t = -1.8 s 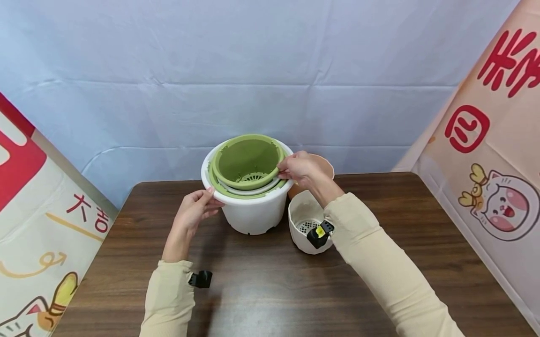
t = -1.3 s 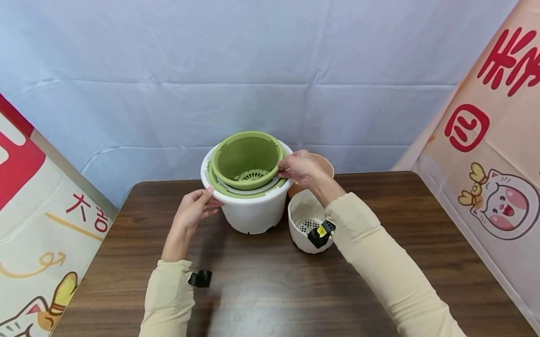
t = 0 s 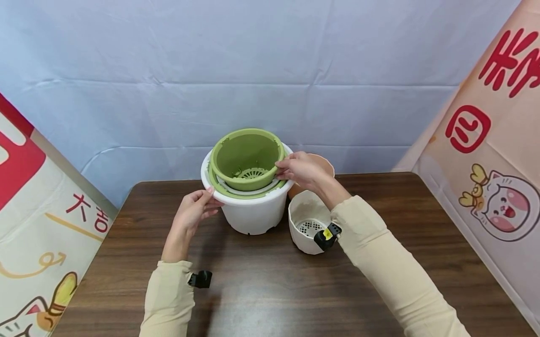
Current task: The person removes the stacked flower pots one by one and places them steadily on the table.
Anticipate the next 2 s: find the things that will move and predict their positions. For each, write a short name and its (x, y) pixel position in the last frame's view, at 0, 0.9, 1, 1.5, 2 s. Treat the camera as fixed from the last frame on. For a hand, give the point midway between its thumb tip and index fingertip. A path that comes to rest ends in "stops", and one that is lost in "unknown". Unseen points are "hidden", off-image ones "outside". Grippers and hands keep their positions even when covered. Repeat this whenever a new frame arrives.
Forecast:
right hand: (281, 166) (281, 163) (281, 162) (282, 159) (286, 155)

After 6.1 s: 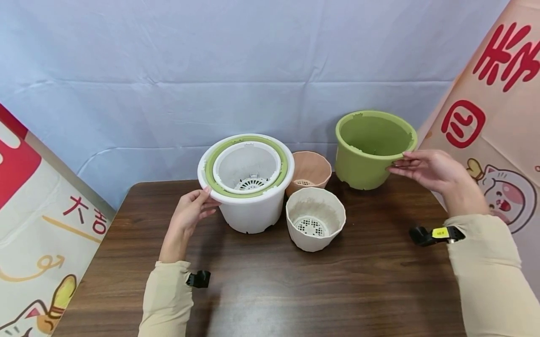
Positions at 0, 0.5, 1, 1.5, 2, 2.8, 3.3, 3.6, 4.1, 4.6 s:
small green flower pot: hidden (369, 161) (365, 171) (363, 175) stops

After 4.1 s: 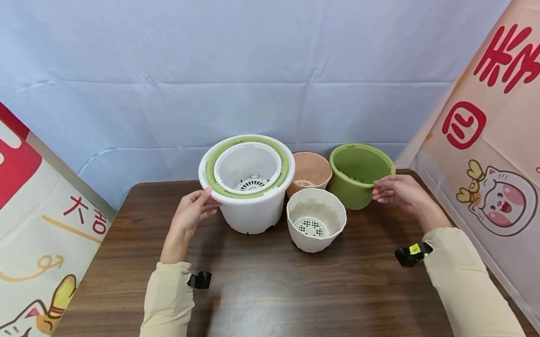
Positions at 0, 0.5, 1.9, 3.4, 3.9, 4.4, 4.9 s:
right hand: (380, 184) (374, 178) (329, 174) (302, 174) (298, 167) (295, 163) (290, 160)

